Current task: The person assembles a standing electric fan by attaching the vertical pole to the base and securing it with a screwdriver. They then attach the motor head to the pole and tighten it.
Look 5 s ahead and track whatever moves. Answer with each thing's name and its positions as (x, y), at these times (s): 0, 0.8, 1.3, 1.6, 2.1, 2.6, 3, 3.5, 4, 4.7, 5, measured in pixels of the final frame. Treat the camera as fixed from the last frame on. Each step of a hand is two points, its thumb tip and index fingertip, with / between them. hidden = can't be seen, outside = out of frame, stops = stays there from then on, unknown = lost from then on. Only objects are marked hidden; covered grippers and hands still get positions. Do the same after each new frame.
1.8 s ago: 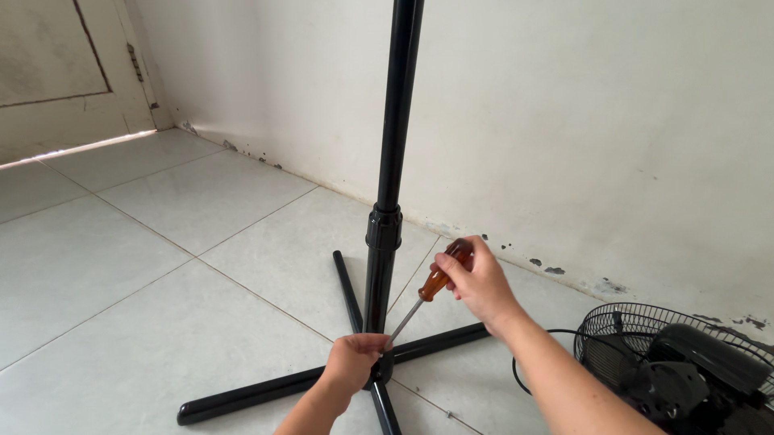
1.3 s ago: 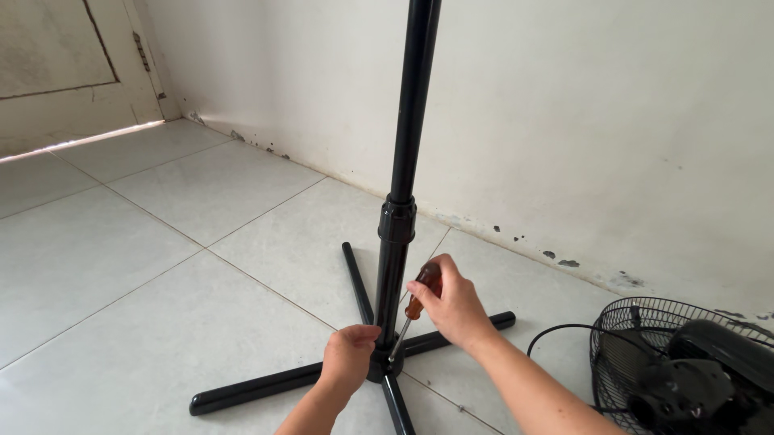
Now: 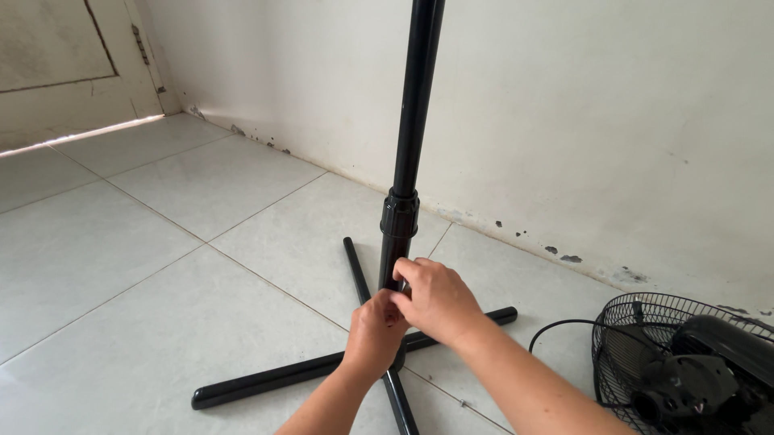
left hand: (409, 316)/(403, 301) (412, 316)/(408, 302) (407, 311)/(402, 295) (414, 318)/(397, 308) (409, 303)/(395, 303) (404, 306)/(396, 299) (409, 303)/(389, 301) (398, 301)/(394, 303) (406, 301)/(394, 301) stops
right hand: (393, 297)/(404, 285) (408, 296)/(405, 287) (407, 294)/(405, 290) (391, 298)/(418, 301) (391, 290)/(413, 292) (412, 295)/(413, 284) (411, 296)/(403, 287) (397, 296)/(406, 288) (399, 292)/(415, 292) (401, 296)/(415, 295) (397, 290)/(411, 285)

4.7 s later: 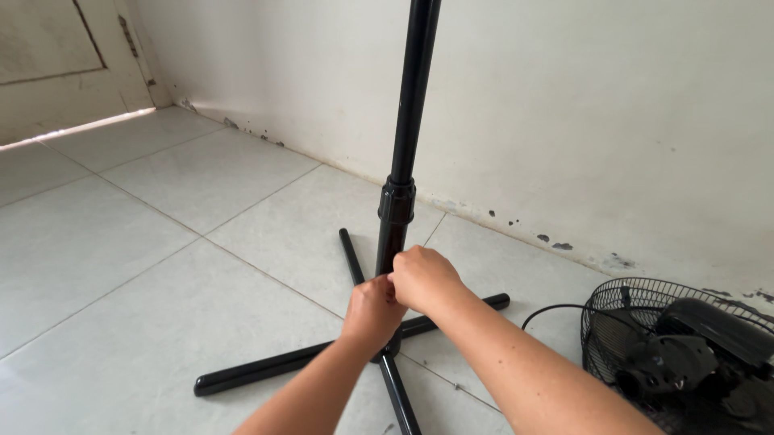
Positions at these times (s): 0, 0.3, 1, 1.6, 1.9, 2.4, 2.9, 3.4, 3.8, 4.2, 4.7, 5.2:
amber-handled screwdriver: (392, 292) hidden hidden (433, 272) (438, 256) (434, 251) (434, 266) (429, 279) (431, 283) (435, 286) (398, 295) (388, 300)
black fan stand with pole and cross base: (395, 221) (395, 221) (395, 221) (393, 209) (365, 180) (350, 170) (376, 199) (389, 210) (388, 205) (384, 209) (388, 213) (387, 216)
left hand: (403, 293)/(397, 291) (403, 290)/(393, 287) (401, 290)/(395, 283) (399, 247)/(373, 230) (368, 228)/(344, 193) (359, 215)/(340, 189) (378, 237)/(376, 215) (390, 248)/(393, 225) (392, 252)/(382, 231) (392, 261)/(373, 234) (396, 267)/(380, 237) (391, 267)/(380, 237)
right hand: (395, 284)/(409, 283) (391, 278)/(405, 273) (398, 287)/(406, 269) (442, 244)/(458, 243) (446, 228)/(463, 228) (446, 220)/(457, 223) (440, 237)/(454, 240) (437, 255)/(444, 249) (437, 258)/(444, 252) (441, 261)/(448, 253) (405, 282)/(408, 274) (394, 288)/(396, 278)

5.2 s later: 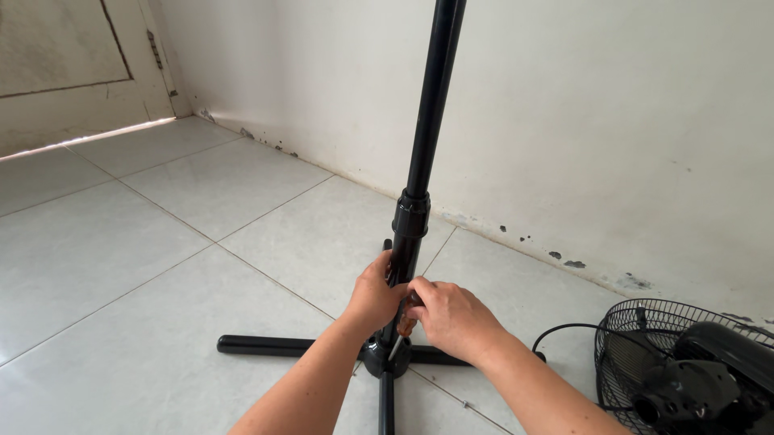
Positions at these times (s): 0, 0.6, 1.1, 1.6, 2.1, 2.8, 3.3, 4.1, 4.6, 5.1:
amber-handled screwdriver: (406, 324) (404, 326) (401, 316) (400, 309) hidden hidden (399, 325) (412, 294) (493, 316) (510, 304)
left hand: (409, 288)/(398, 256) (403, 330)/(388, 304) (412, 320)/(404, 306) (407, 314)/(404, 302) (408, 311)/(402, 300) (403, 314)/(406, 308) (398, 266)/(403, 243) (372, 294)/(371, 304) (470, 387)/(468, 382) (457, 351)/(458, 355)
right hand: (414, 312)/(415, 301) (397, 309)/(428, 321) (408, 313)/(419, 310) (401, 305)/(422, 302) (405, 308)/(398, 300) (407, 310)/(408, 299) (407, 322)/(410, 309) (419, 288)/(427, 274) (499, 310)/(511, 301) (530, 289)/(533, 297)

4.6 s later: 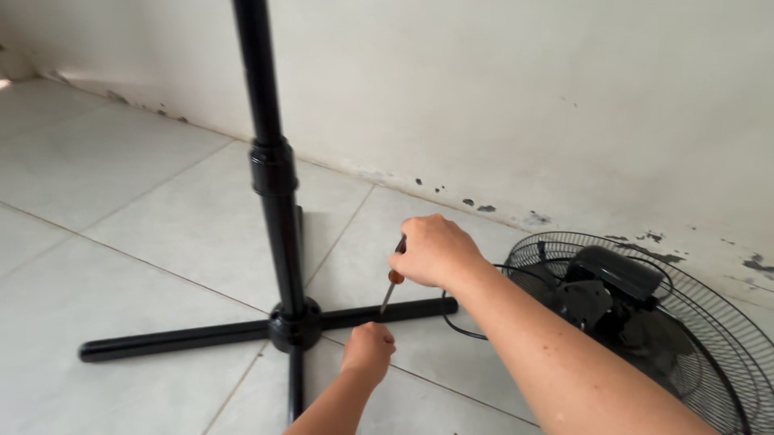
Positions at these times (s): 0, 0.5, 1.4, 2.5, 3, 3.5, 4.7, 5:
amber-handled screwdriver: (395, 277) (415, 262) (415, 213) (399, 214) (399, 184) (412, 183) (335, 260) (319, 279)
black fan stand with pole and cross base: (277, 195) (277, 195) (277, 195) (277, 195) (277, 195) (278, 198) (272, 212) (275, 207)
small metal screw: hidden hidden (311, 252) (289, 271) (299, 254) (305, 262) (264, 353) (254, 369)
left hand: (392, 348)/(391, 343) (378, 314)/(380, 318) (313, 243)/(320, 243) (299, 252)/(308, 248) (313, 240)/(320, 237) (309, 213)/(265, 200) (305, 236)/(311, 212) (303, 234)/(313, 198)
right hand: (401, 270)/(414, 258) (431, 243)/(437, 251) (460, 186)/(465, 201) (443, 190)/(436, 184) (434, 132)/(431, 152) (444, 132)/(445, 155) (326, 232)/(342, 237) (309, 254)/(324, 259)

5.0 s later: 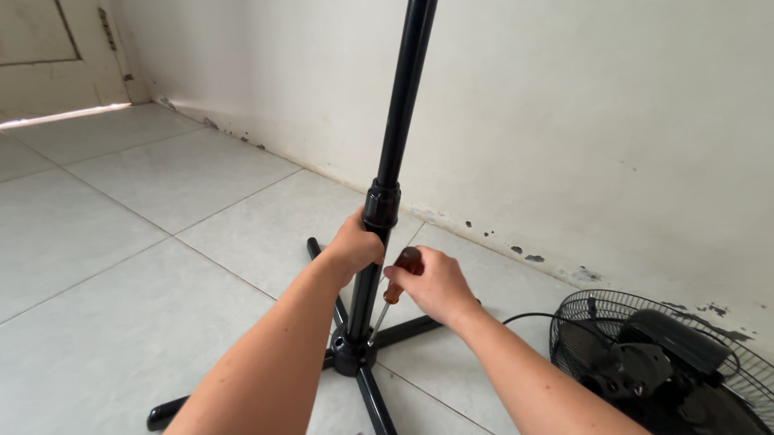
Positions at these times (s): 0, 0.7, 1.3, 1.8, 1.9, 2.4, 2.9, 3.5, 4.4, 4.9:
amber-handled screwdriver: (393, 292) (392, 301) (395, 296) (413, 272) (414, 272) (417, 265) (429, 239) (438, 228) (407, 270) (397, 294)
small metal screw: (370, 344) (375, 346) (372, 349) (363, 325) (363, 325) (360, 315) (357, 281) (359, 264) (380, 326) (377, 348)
left hand: (379, 252)/(389, 223) (359, 293)/(349, 260) (350, 335)/(361, 316) (351, 326)/(360, 318) (354, 327)/(364, 319) (357, 319)/(360, 313) (354, 279)/(360, 274) (351, 265)/(355, 257) (389, 314)/(391, 304) (388, 320)/(389, 309)
right hand: (388, 269)/(397, 276) (385, 283)/(398, 282) (389, 275)/(407, 278) (423, 238)/(433, 255) (424, 236)/(434, 254) (431, 230)/(440, 250) (456, 206)/(457, 222) (472, 195)/(471, 210) (404, 242)/(420, 247) (392, 272)/(407, 276)

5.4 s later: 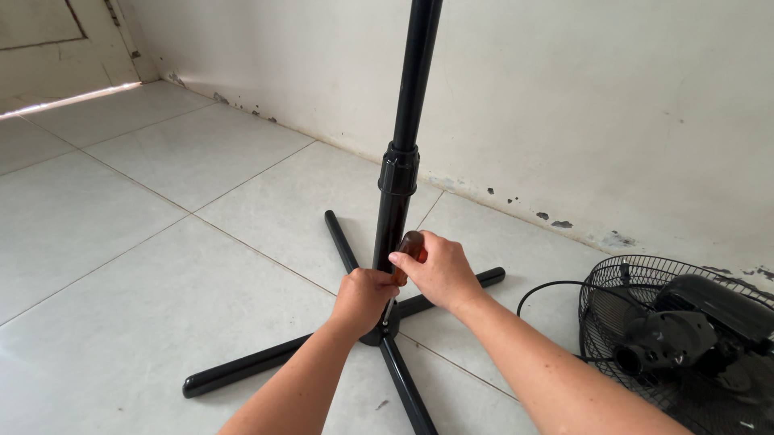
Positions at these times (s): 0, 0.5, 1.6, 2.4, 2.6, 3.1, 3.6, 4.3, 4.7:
left hand: (393, 292)/(396, 286) (406, 294)/(391, 279) (384, 241)/(382, 209) (405, 271)/(399, 257) (410, 278)/(395, 264) (419, 287)/(403, 269) (417, 282)/(404, 270) (412, 267)/(398, 251) (411, 271)/(399, 256)
right hand: (393, 256)/(410, 261) (390, 264)/(408, 262) (389, 261)/(399, 239) (395, 259)/(403, 248) (389, 262)/(419, 260) (400, 264)/(423, 264) (396, 260)/(420, 256) (396, 255)/(406, 249) (400, 260)/(401, 250)

